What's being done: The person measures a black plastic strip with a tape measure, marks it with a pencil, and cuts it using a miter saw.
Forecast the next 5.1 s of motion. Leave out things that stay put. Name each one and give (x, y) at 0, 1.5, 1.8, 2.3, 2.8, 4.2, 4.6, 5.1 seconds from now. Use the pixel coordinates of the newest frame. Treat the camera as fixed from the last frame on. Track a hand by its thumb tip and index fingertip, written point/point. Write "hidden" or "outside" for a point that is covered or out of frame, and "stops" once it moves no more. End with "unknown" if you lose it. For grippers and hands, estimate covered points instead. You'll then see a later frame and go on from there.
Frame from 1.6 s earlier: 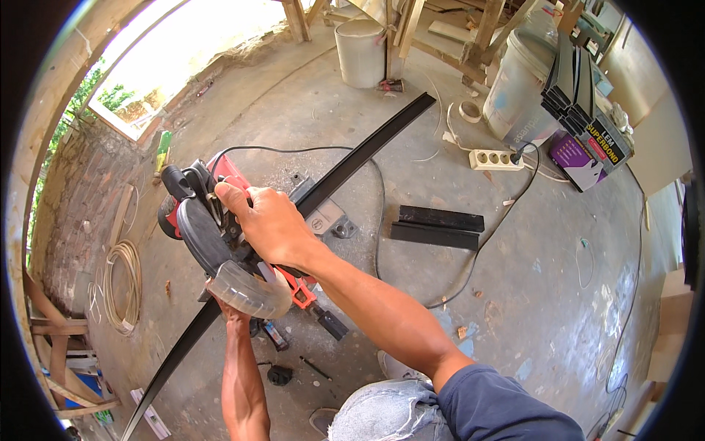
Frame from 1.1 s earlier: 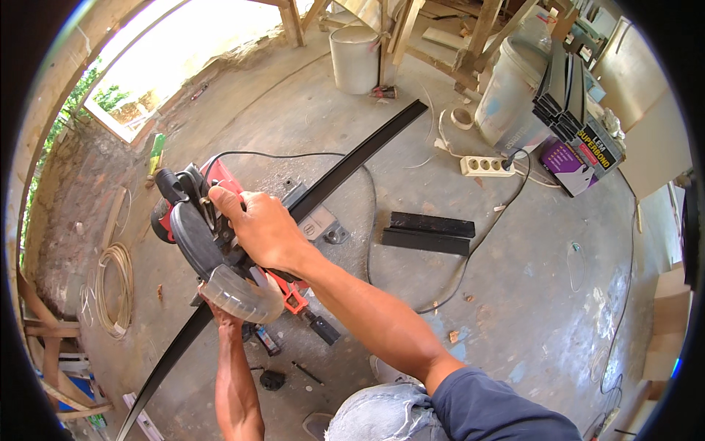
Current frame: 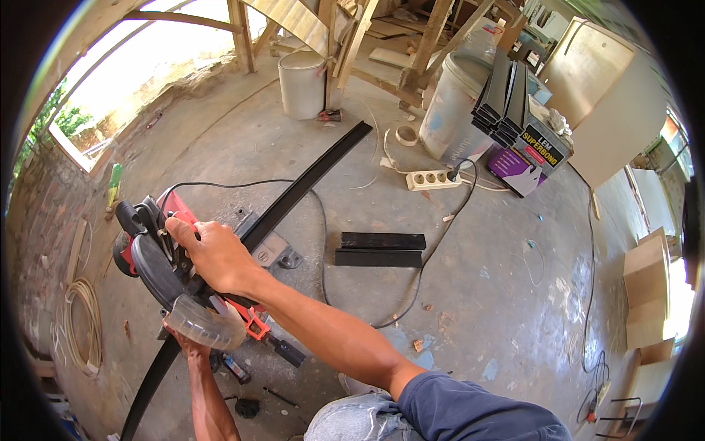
long black plastic strip: (152, 378) (152, 379) (151, 379) (146, 387) (144, 392) stops

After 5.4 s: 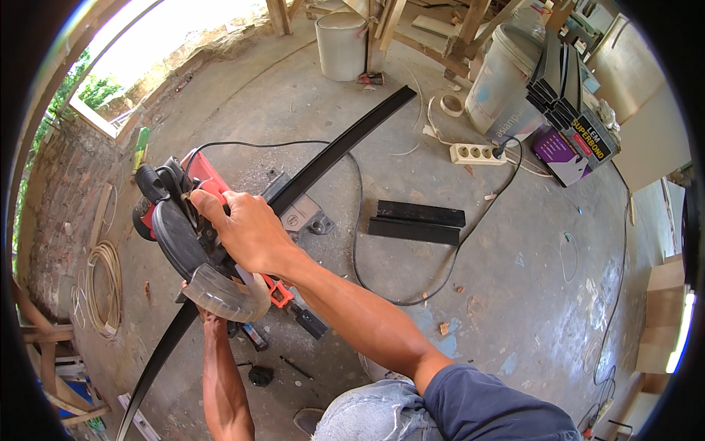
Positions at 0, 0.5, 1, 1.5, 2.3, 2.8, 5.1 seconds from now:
right hand: (196, 192)/(228, 222) (200, 196)/(235, 225) (205, 198)/(231, 223) (208, 203)/(236, 223) stops

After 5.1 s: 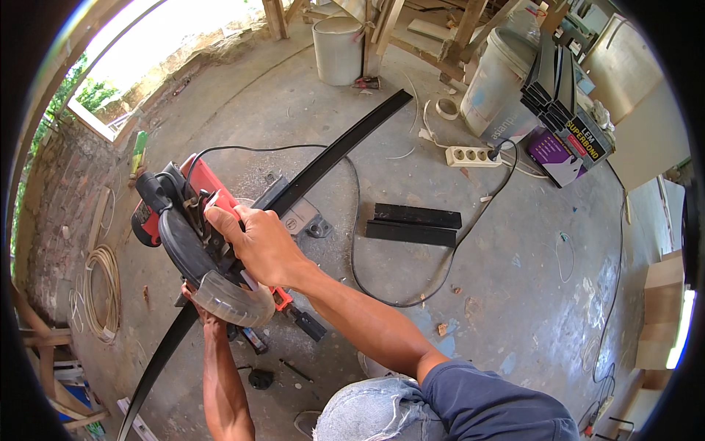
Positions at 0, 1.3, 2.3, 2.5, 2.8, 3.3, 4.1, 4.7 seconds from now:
red and black miter saw: (204, 243) (205, 243) (210, 242) (208, 242) (215, 242) (205, 238) (186, 211) (182, 216)
left hand: (231, 288)/(215, 276) (229, 287)/(217, 279) (225, 291)/(217, 283) (223, 289)/(213, 280) (226, 285)/(213, 277) (227, 283)/(213, 268) (221, 292)/(211, 281) (152, 353)/(164, 361)
right hand: (212, 209)/(235, 233) (215, 212)/(239, 238) (227, 227)/(247, 240) (230, 232)/(247, 241) (242, 243)/(254, 247) (167, 170)/(196, 199) (141, 115)/(156, 134) (268, 181)/(264, 187)

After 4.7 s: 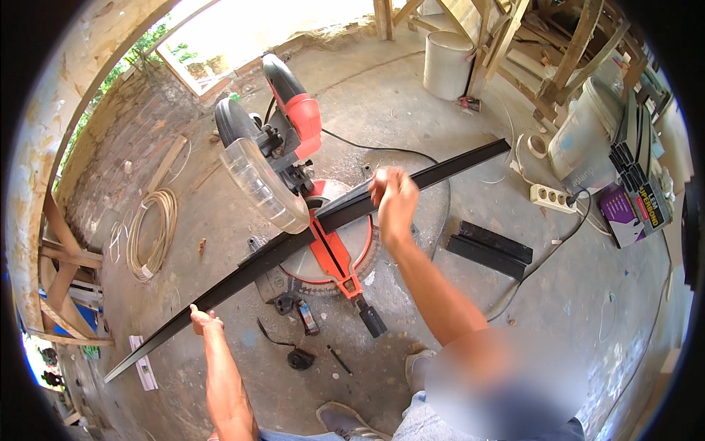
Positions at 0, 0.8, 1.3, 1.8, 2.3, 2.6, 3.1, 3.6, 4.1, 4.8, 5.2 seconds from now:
long black plastic strip: (209, 300) (223, 342) (223, 346) (233, 362) (195, 368) stops
shorter black plastic strip: (427, 176) (427, 176) (411, 183) (417, 184) (471, 174) (496, 151) (468, 123) (143, 313) (107, 421) (92, 416) (107, 373)
black tape measure: (300, 358) (300, 358) (300, 358) (300, 358) (300, 358) (300, 358) (300, 358) (300, 358) (300, 358) (330, 391) (237, 382)
left hand: (186, 305)/(194, 316) (200, 339)/(199, 334) (201, 343)/(209, 349) (224, 350)/(224, 354) (197, 334)/(177, 356) (165, 297)/(142, 316) (243, 269)/(214, 207) (154, 330)/(171, 275) (104, 406)/(110, 378) (114, 393)/(123, 381) (178, 379)/(179, 370)
right hand: (376, 171)/(369, 176) (296, 338)/(293, 323) (400, 187)/(405, 203) (412, 178)/(413, 181) (435, 210)/(444, 194) (442, 227)/(448, 208) (417, 229)/(421, 213) (292, 376)/(263, 327) (296, 438)/(267, 414) (344, 395)/(324, 378) (247, 390)/(255, 360)

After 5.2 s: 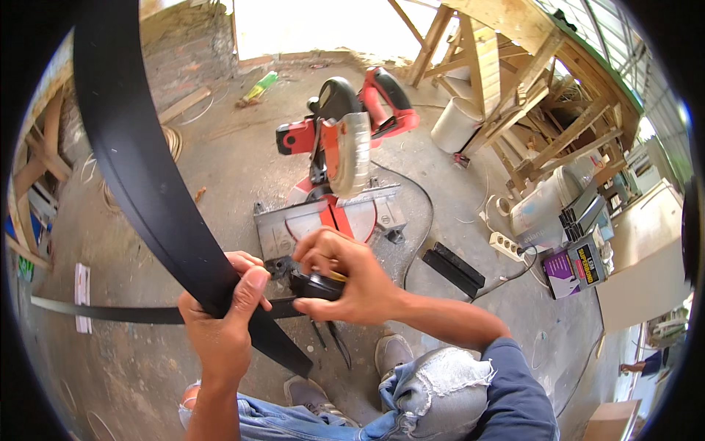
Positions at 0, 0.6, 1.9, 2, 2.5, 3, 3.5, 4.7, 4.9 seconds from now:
shorter black plastic strip: (176, 232) (162, 234) (169, 215) (158, 219) (151, 263) (140, 284) (157, 305) (176, 301) (178, 300)
black tape measure: (317, 287) (347, 278) (277, 270) (275, 273) (349, 283) (382, 282) (362, 288) (367, 293) (366, 292)
left hand: (260, 270)/(254, 265) (226, 245)/(211, 243) (165, 216)/(214, 220) (158, 217)/(205, 220) (99, 244)/(122, 233) (84, 272)/(105, 259) (70, 285)/(86, 272) unknown
right hand: (303, 308)/(330, 274) (339, 287)/(338, 263) (252, 247)/(252, 258) (250, 251)/(251, 260) (335, 284)/(332, 280) (368, 283)/(365, 276) (354, 290)/(353, 278) (355, 297)/(354, 284) (355, 297)/(354, 284)

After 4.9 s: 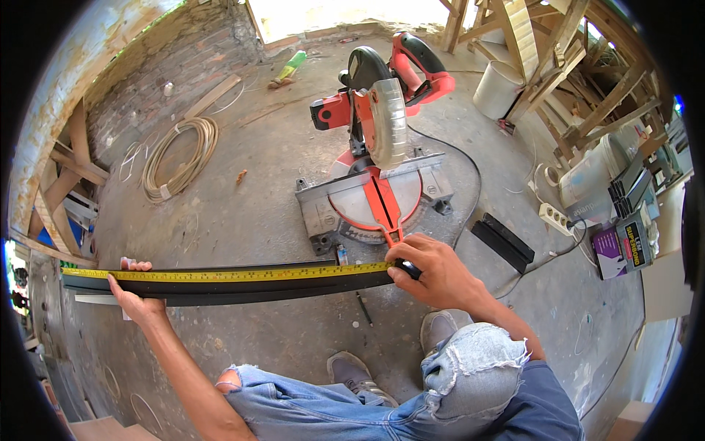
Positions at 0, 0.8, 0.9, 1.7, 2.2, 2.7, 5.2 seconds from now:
red and black miter saw: (372, 143) (372, 143) (372, 143) (372, 143) (372, 143) (372, 143) (390, 156)
shorter black plastic strip: (220, 283) (210, 268) (216, 260) (279, 223) (285, 218) (287, 219) hidden
black tape measure: (407, 268) (480, 279) (489, 301) hidden hidden hidden hidden
left hand: (110, 271)/(125, 259) (117, 265)/(143, 242) (122, 261)/(147, 242) (207, 240)/(226, 235) (219, 235)/(233, 232) (229, 231)/(231, 235) (339, 202)/(335, 188)
right hand: (395, 273)/(395, 259) (474, 282)/(475, 273) (479, 302)/(482, 290) (379, 218)/(384, 208) (370, 205)/(376, 199) (368, 204)/(375, 201) (398, 98)/(406, 86)

